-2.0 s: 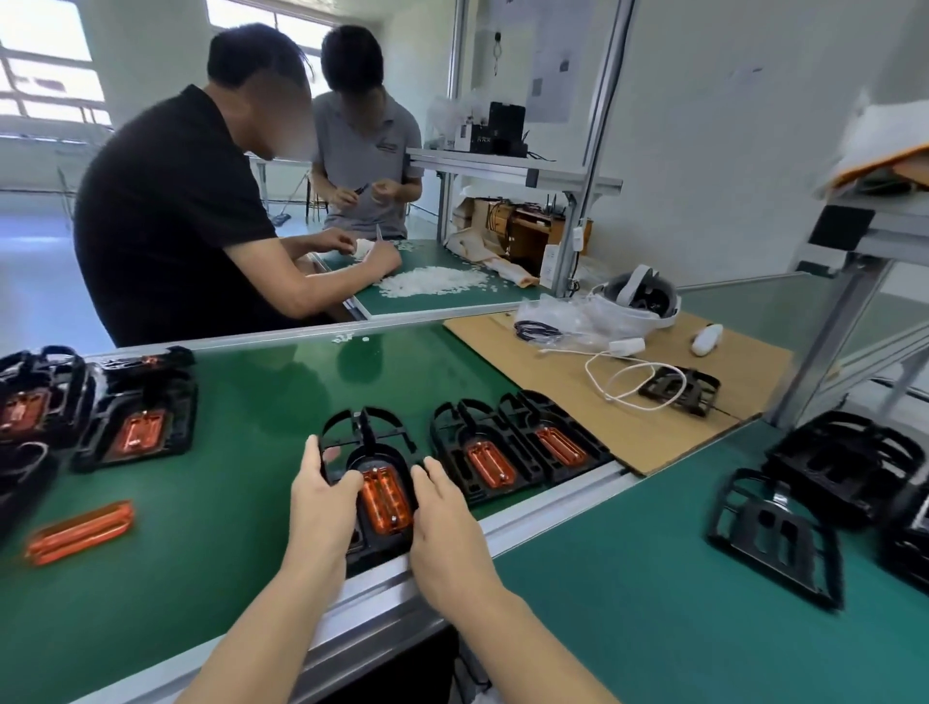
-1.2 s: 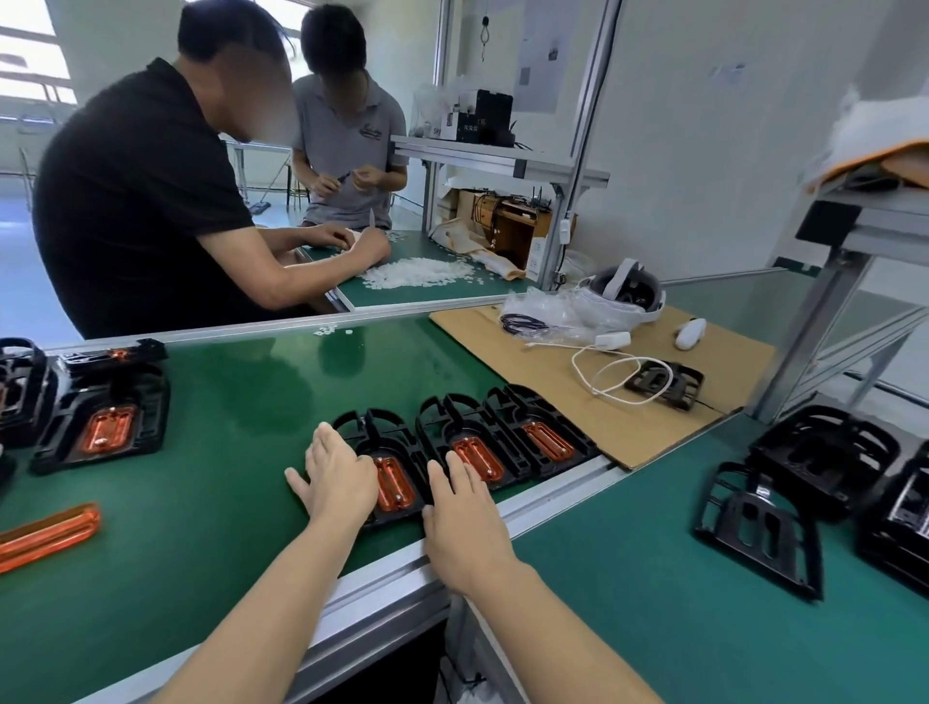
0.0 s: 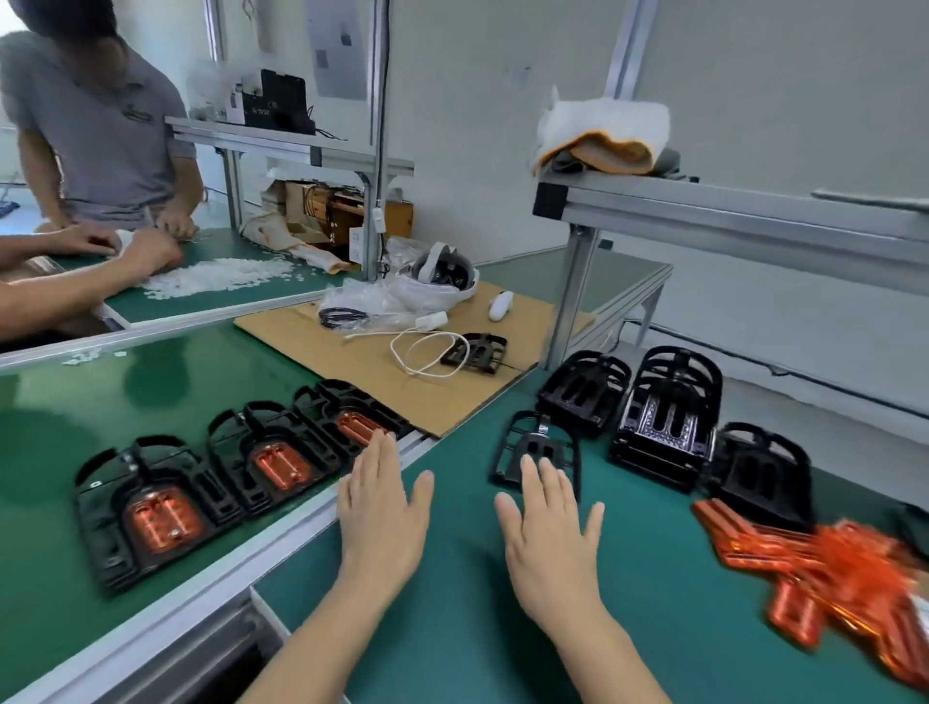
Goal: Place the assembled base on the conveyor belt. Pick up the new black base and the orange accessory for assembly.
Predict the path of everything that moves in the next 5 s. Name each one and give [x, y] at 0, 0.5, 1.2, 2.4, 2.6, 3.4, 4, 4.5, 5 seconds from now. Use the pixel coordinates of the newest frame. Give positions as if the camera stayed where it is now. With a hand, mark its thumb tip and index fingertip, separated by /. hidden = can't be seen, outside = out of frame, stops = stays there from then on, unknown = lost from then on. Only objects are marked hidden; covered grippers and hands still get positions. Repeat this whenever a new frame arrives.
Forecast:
black plastic pedal base: [537, 453] [537, 453] [537, 453] [837, 594] [796, 641] outside outside outside outside
left hand: [418, 464]/[379, 419] [532, 457]/[501, 421] [523, 473]/[501, 445] [813, 578]/[837, 569] [769, 566]/[791, 580] [721, 603]/[710, 590] [719, 595]/[701, 571] outside/[921, 612] outside/[906, 632]
right hand: [506, 492]/[530, 450] [547, 496]/[573, 463] [564, 509]/[582, 474] outside/[886, 602] outside/[776, 655] [847, 596]/[834, 568] outside outside outside

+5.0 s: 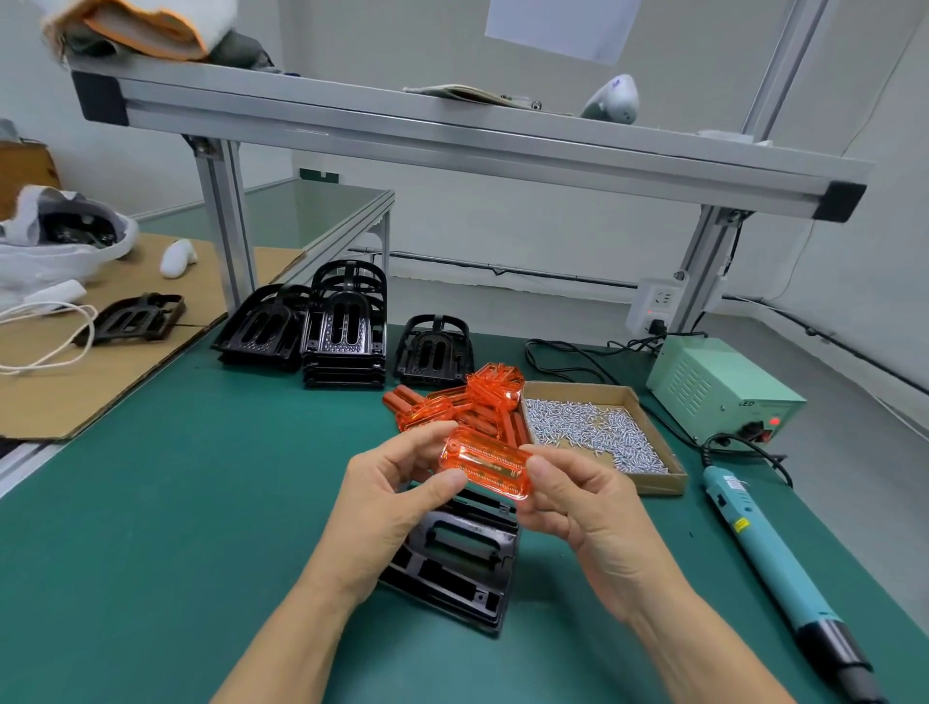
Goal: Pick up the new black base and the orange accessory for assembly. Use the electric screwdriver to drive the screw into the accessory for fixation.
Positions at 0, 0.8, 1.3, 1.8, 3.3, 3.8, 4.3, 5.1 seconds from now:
black plastic pedal base: [447, 554] [447, 554] [419, 542] [418, 546] [443, 526] stops
orange reflector: [486, 463] [462, 510] [467, 531] [455, 547] [496, 520] stops
teal electric screwdriver: [780, 569] [780, 569] [780, 569] [780, 569] [783, 561] [789, 570] [787, 567] [839, 489]
left hand: [467, 483]/[462, 428] [468, 510]/[502, 464] [373, 447]/[384, 418] [387, 472]/[405, 454] [569, 423]/[578, 434] [596, 450]/[587, 450] [586, 439]/[596, 445] [576, 435]/[588, 444]
right hand: [530, 473]/[509, 461] [493, 480]/[488, 477] [505, 518]/[500, 532] [489, 524]/[492, 544] [730, 518]/[750, 497] [724, 533]/[759, 502] [741, 559]/[763, 536] [780, 477]/[780, 456]

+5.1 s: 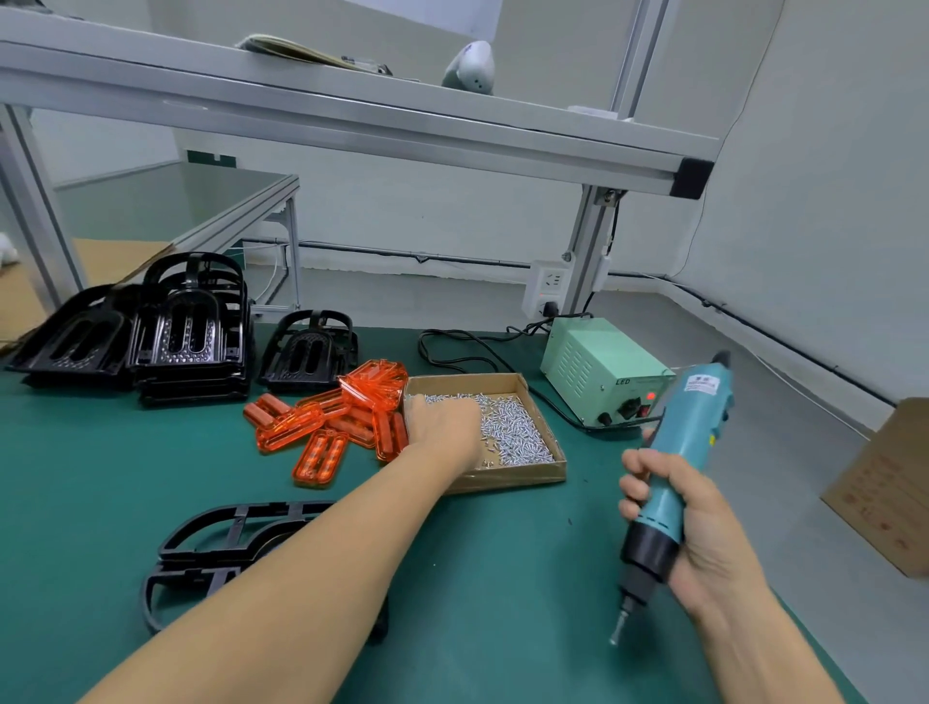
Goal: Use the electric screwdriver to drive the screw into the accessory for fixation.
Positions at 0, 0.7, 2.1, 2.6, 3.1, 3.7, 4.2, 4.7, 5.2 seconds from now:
black plastic pedal base: [250, 552] [250, 552] [250, 552] [250, 552] [250, 552] [250, 552] [268, 585] [278, 581] [282, 578]
teal electric screwdriver: [675, 472] [620, 391] [503, 389] [500, 393] [505, 405] [470, 400] [421, 408] [345, 416] [237, 419]
small silver screw: hidden [408, 463] [389, 478] [392, 478] [383, 472] [381, 484] [382, 526] [376, 548] [365, 549]
left hand: [460, 430]/[469, 440] [401, 485]/[403, 461] [362, 484]/[369, 475] [363, 486]/[370, 476] [349, 478]/[362, 482] [346, 486]/[362, 488] [281, 514]/[349, 516] [298, 545]/[370, 542] [293, 545]/[370, 541]
right hand: [633, 460]/[638, 437] [581, 363]/[585, 348] [515, 344]/[529, 343] [509, 350]/[525, 344] [504, 360]/[520, 356] [473, 364]/[493, 350] [441, 380]/[455, 361] [377, 407]/[392, 378] [306, 422]/[309, 387]

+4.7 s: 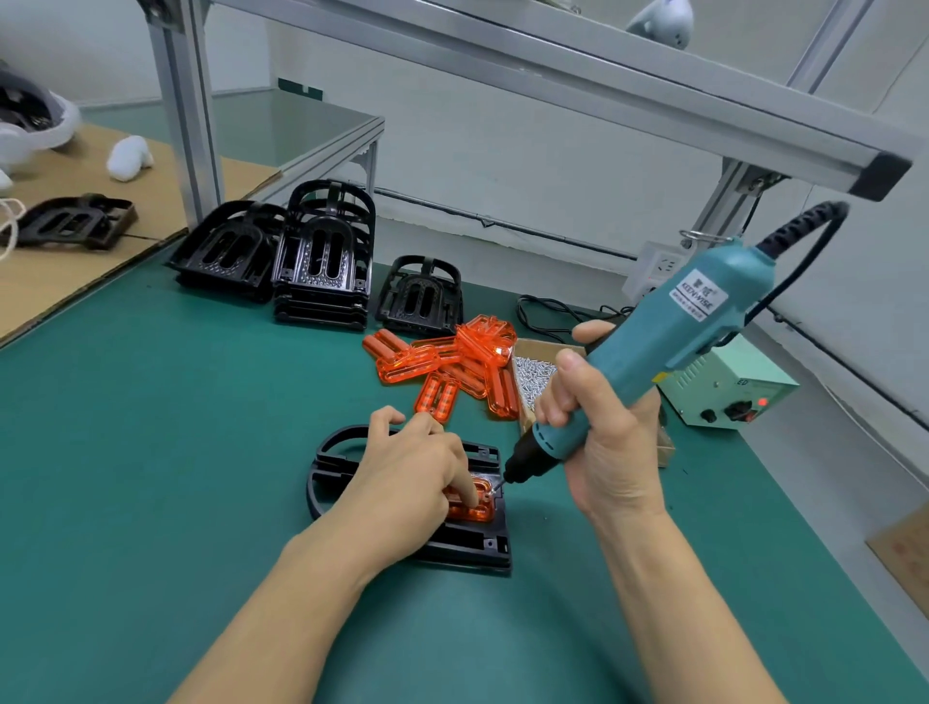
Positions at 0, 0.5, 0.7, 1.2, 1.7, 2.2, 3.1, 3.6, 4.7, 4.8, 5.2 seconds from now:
black plastic pedal base: [414, 501] [413, 498] [412, 498] [417, 497] [417, 498] [415, 497] [432, 498] [438, 509] stops
teal electric screwdriver: [639, 360] [579, 341] [602, 350] [603, 347] [599, 349] [597, 353] [784, 399] [806, 411] [797, 412] stops
left hand: [430, 473]/[493, 485] [426, 472]/[492, 484] [447, 460]/[478, 466] [464, 559]/[455, 433] [467, 559]/[457, 436] [468, 556]/[477, 444] [499, 559]/[496, 494] [550, 380]/[552, 390] [535, 391]/[530, 387] [539, 385]/[534, 381] [540, 381]/[540, 388]
right hand: [553, 359]/[573, 334] [496, 361]/[501, 328] [519, 360]/[531, 327] [520, 360]/[540, 336] [507, 374]/[524, 356] [514, 371]/[518, 339] [713, 355]/[744, 351] [734, 366]/[762, 365] [727, 369]/[750, 365] stops

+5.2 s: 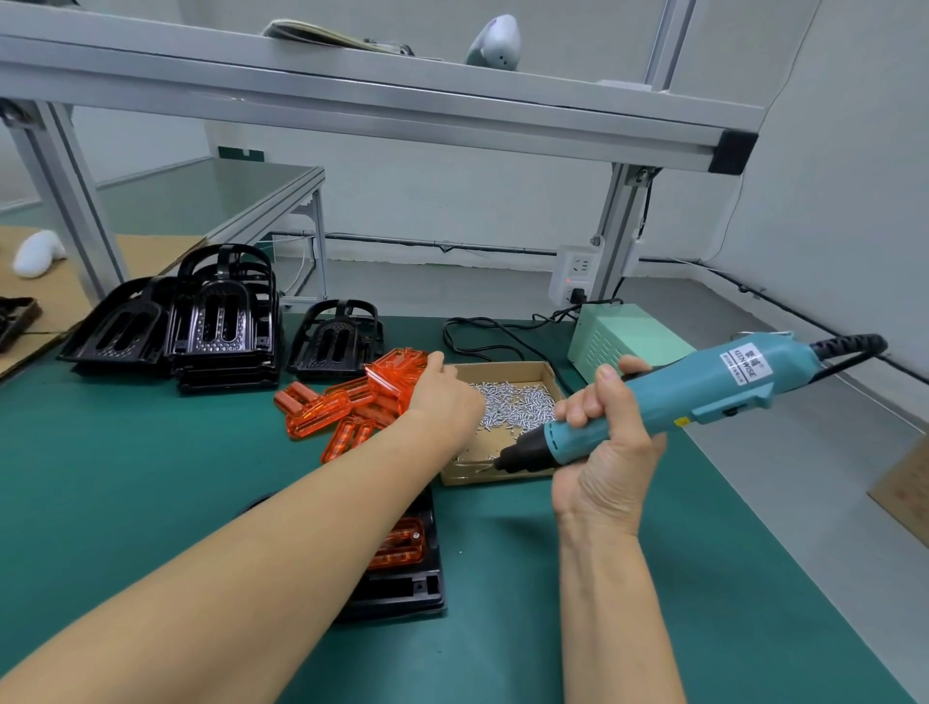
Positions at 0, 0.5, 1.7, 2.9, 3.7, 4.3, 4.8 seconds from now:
black plastic pedal base: [367, 566] [367, 566] [367, 566] [345, 533] [284, 490] [327, 625] [327, 625]
orange reflector: [396, 544] [396, 544] [396, 544] [389, 518] [330, 496] [374, 608] [374, 608]
teal electric screwdriver: [662, 402] [650, 398] [603, 391] [622, 391] [653, 400] [625, 397] [625, 393]
left hand: [457, 406]/[458, 413] [408, 429]/[415, 436] [405, 520]/[410, 528] [316, 648]/[383, 507] [246, 519]/[281, 485] [367, 468]/[373, 467] [404, 437]/[407, 435]
right hand: [593, 369]/[613, 363] [580, 368]/[602, 362] [532, 373]/[551, 361] [547, 370]/[570, 359] [587, 367]/[614, 364] [556, 369]/[580, 363] [557, 371]/[579, 360]

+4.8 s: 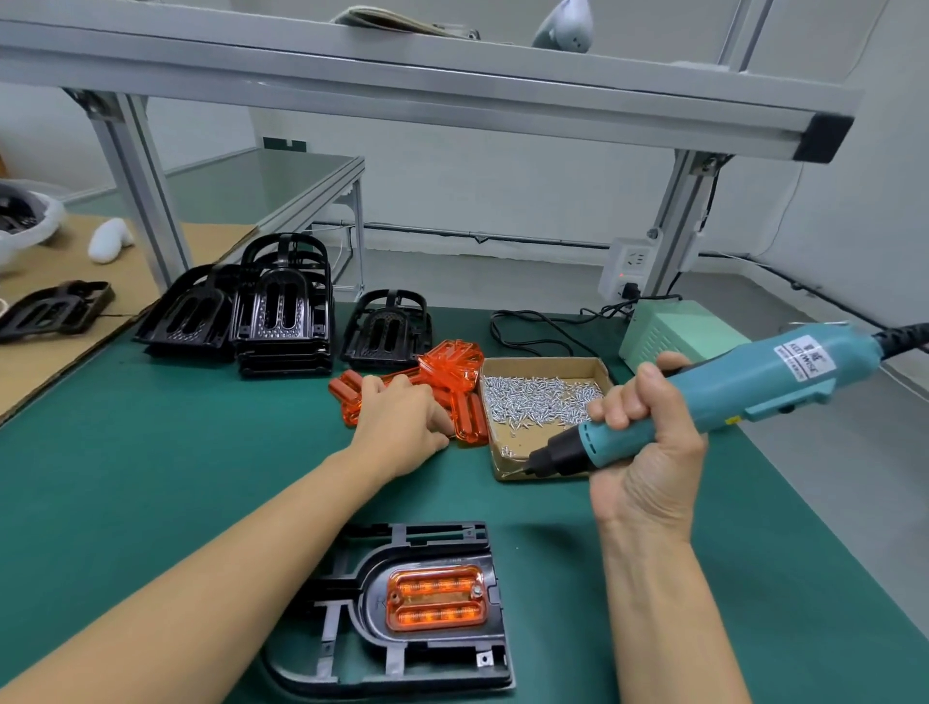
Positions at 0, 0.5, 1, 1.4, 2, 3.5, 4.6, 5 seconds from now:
black plastic pedal base: [392, 610] [392, 610] [392, 610] [392, 610] [392, 610] [392, 610] [410, 584] [411, 584]
teal electric screwdriver: [707, 396] [702, 395] [701, 397] [666, 399] [616, 395] [610, 414] [557, 405] [539, 402]
small silver screw: hidden hidden [415, 389] [390, 499] [375, 497] [383, 510] [391, 574] [387, 575]
left hand: [456, 429]/[458, 427] [468, 426]/[459, 433] [409, 394]/[416, 410] [387, 515]/[391, 504] [391, 529]/[380, 501] [381, 521]/[392, 508] [432, 658]/[401, 460] [434, 655]/[402, 463]
right hand: [631, 370]/[656, 359] [625, 369]/[649, 360] [624, 367]/[652, 359] [606, 358]/[634, 354] [569, 345]/[595, 333] [543, 382]/[569, 362] [476, 415]/[486, 389] [458, 415]/[463, 389]

